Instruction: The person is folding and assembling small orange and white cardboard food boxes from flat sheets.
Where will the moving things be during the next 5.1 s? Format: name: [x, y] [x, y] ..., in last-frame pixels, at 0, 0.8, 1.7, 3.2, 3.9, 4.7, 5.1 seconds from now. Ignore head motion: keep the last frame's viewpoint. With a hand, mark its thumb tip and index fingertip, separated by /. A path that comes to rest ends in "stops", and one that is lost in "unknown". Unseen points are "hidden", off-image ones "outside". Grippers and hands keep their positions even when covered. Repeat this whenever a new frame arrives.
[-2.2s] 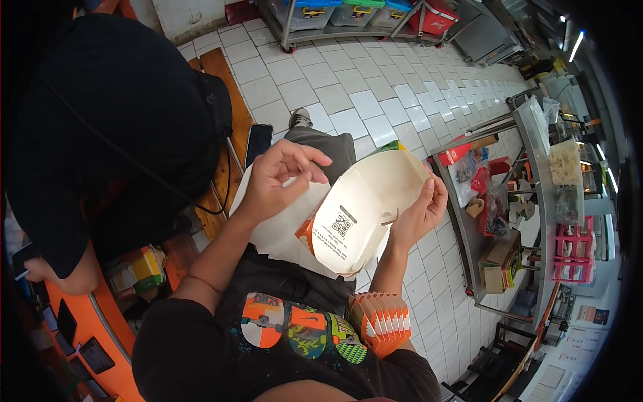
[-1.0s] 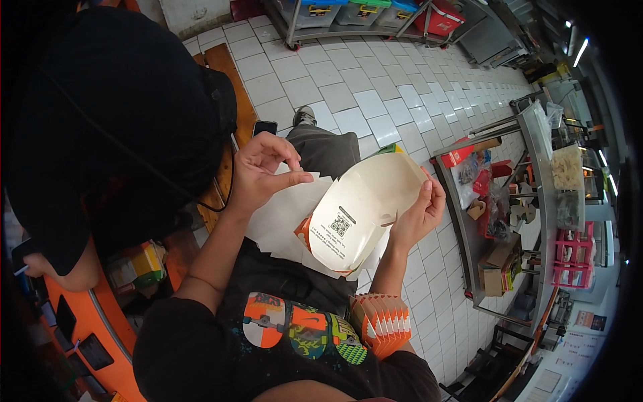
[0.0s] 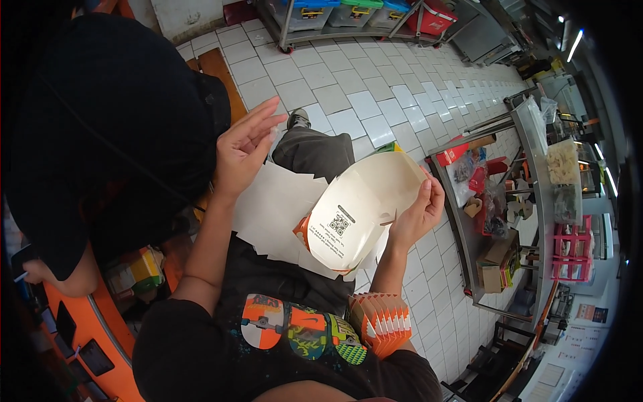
folded orange, green and white food box: [360, 211] [359, 209] [367, 201] [301, 227] [337, 226] [323, 194] [404, 178]
left hand: [277, 131]/[279, 114] [271, 42]/[270, 30] [295, 94]/[296, 78] [307, 168]/[292, 176] [334, 210]/[333, 199] [317, 184]/[326, 176] [352, 314]/[384, 278]
right hand: [430, 182]/[424, 175] [426, 182]/[420, 175] [432, 182]/[427, 174] [320, 197]/[324, 194] [383, 180]/[375, 190] [356, 185]/[371, 169] [435, 180]/[435, 171]

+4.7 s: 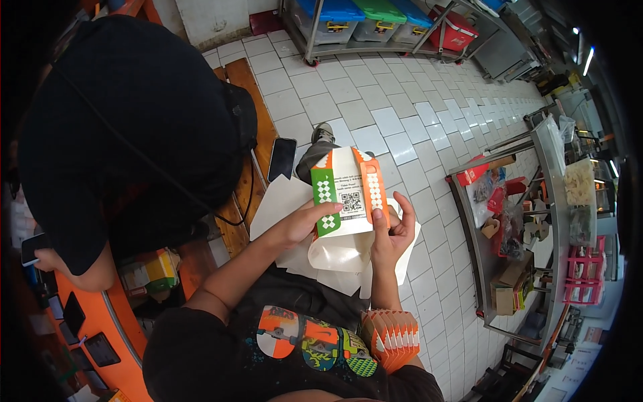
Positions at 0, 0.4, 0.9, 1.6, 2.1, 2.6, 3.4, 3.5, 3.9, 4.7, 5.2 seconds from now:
folded orange, green and white food box: [347, 213] [426, 200] [499, 210] [416, 237] [365, 218] [357, 222] hidden hidden hidden hidden hidden
stack of nested orange and white food boxes: [391, 337] [391, 337] [399, 332] [345, 205] [345, 226] [352, 222] [356, 339] [356, 338] [383, 356] [393, 325] [393, 325]
printed cardboard food box sheet: [286, 213] [286, 213] [286, 213] [286, 213] [286, 213] [286, 213] [286, 213] [286, 213] [286, 213] [330, 234] [325, 181]
left hand: [341, 204]/[350, 196] [366, 332]/[400, 299] [378, 345]/[397, 335] [336, 177]/[343, 164] [332, 189]/[345, 192] [337, 226]/[336, 195] [346, 322]/[360, 304] [344, 330]/[362, 316] [374, 339]/[389, 331] [289, 227]/[268, 199] [249, 190]/[246, 179]
right hand: [380, 207]/[395, 191] [455, 203]/[456, 194] [522, 224]/[525, 209] [436, 237]/[443, 219] [375, 216]/[382, 205] [363, 226]/[392, 203] [379, 315]/[376, 298] [376, 327]/[370, 305] [384, 322]/[355, 297] [363, 256]/[384, 231] [437, 216]/[464, 204]

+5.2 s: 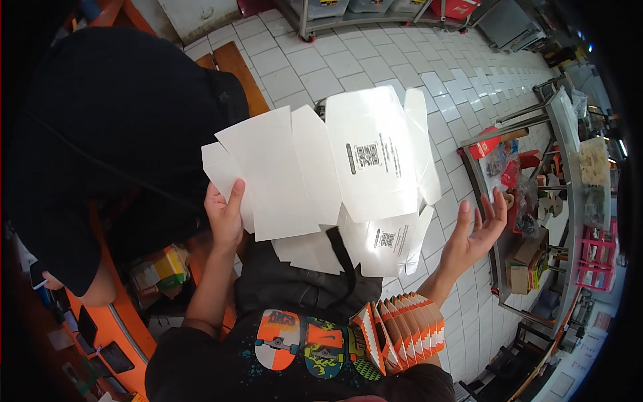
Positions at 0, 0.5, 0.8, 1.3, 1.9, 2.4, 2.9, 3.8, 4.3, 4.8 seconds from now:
printed cardboard food box sheet: [323, 166] [345, 135] [335, 162] [351, 135] [356, 125] [302, 137] [281, 177] [296, 188] [299, 239] [285, 222]
left hand: [242, 182]/[239, 170] [316, 191]/[302, 167] [345, 232]/[333, 208] [346, 206]/[347, 210] [351, 212]/[354, 202] [349, 207]/[348, 200] [323, 209]/[325, 179] [347, 201]/[346, 182] [357, 215]/[356, 194] [361, 223]/[362, 201]
right hand: [452, 201]/[482, 188] [365, 193]/[360, 186] [363, 198]/[358, 206] [374, 202]/[371, 198] [363, 212]/[365, 205] [358, 211]/[355, 194] [359, 218]/[355, 207] [403, 197]/[401, 185] [375, 208]/[369, 196] [369, 211]/[364, 198]

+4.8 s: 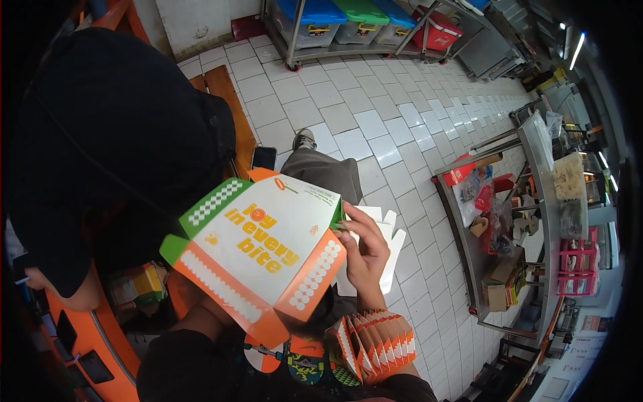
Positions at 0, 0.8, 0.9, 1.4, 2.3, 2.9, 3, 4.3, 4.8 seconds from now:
printed cardboard food box sheet: [266, 241] [353, 197] [356, 186] [297, 206] [289, 206] [285, 148] [291, 156] [347, 174] [307, 188]
left hand: [337, 246]/[338, 225] [329, 250]/[339, 218] [313, 224]/[326, 208] [345, 249]/[340, 232] [340, 258]/[336, 230] [322, 218]/[320, 213] [318, 224]/[321, 221] [347, 222]/[340, 216] [337, 189]/[330, 184]
right hand: [344, 232]/[340, 221] [353, 246]/[357, 239] [350, 241]/[352, 233] [353, 239]/[359, 238] [340, 246]/[343, 244] [365, 246]/[362, 216] [391, 220]/[380, 200] [363, 214]/[359, 220] [353, 218]/[356, 213]

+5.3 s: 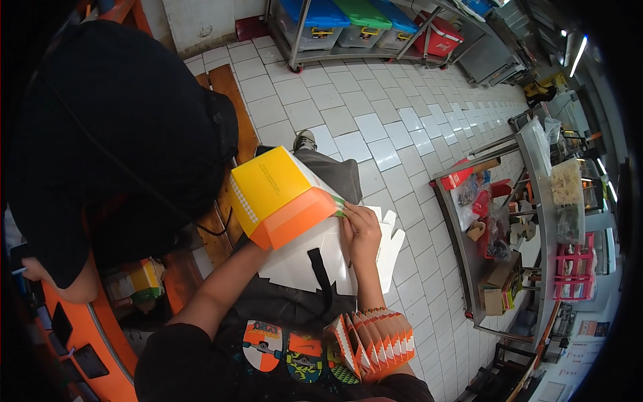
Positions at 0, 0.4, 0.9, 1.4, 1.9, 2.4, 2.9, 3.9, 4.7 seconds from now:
printed cardboard food box sheet: [283, 196] [292, 190] [298, 180] [309, 158] [347, 157] [371, 171] [382, 176] [337, 197] [337, 196]
left hand: [324, 204]/[320, 197] [337, 209]/[336, 201] [344, 212]/[343, 210] [344, 200]/[345, 201] [348, 216]/[350, 206] [356, 226]/[372, 203] [389, 207]/[391, 201] [361, 216]/[362, 202] [364, 218]/[365, 202]
right hand: [346, 217]/[347, 210] [347, 215]/[348, 208] [352, 214]/[350, 208] [343, 214]/[345, 204] [383, 208]/[403, 191] [414, 209]/[416, 204] [418, 215]/[418, 212] [374, 215]/[374, 209] [371, 216]/[372, 210]

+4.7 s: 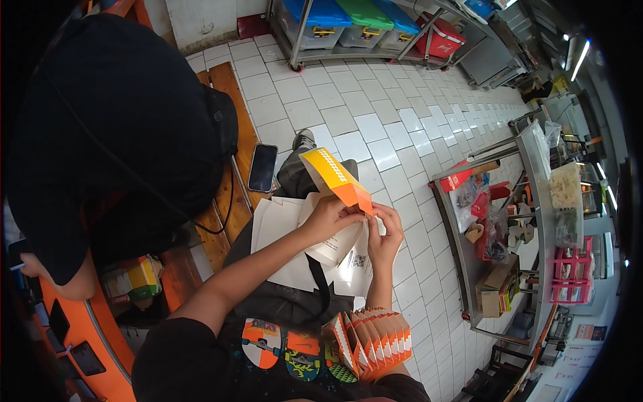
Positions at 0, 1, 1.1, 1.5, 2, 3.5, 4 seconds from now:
printed cardboard food box sheet: [337, 196] [332, 194] [331, 194] [330, 192] [331, 191] [325, 214] [325, 179]
left hand: [363, 218]/[364, 202] [357, 210]/[358, 195] [358, 211]/[358, 195] [358, 210]/[358, 194] [359, 209]/[360, 193] [356, 230]/[348, 217] [355, 209]/[355, 194]
right hand: [370, 216]/[371, 210] [367, 212]/[367, 204] [366, 213]/[366, 205] [360, 219]/[362, 203] [358, 223]/[362, 203] [355, 224]/[359, 215] [354, 230]/[361, 213]

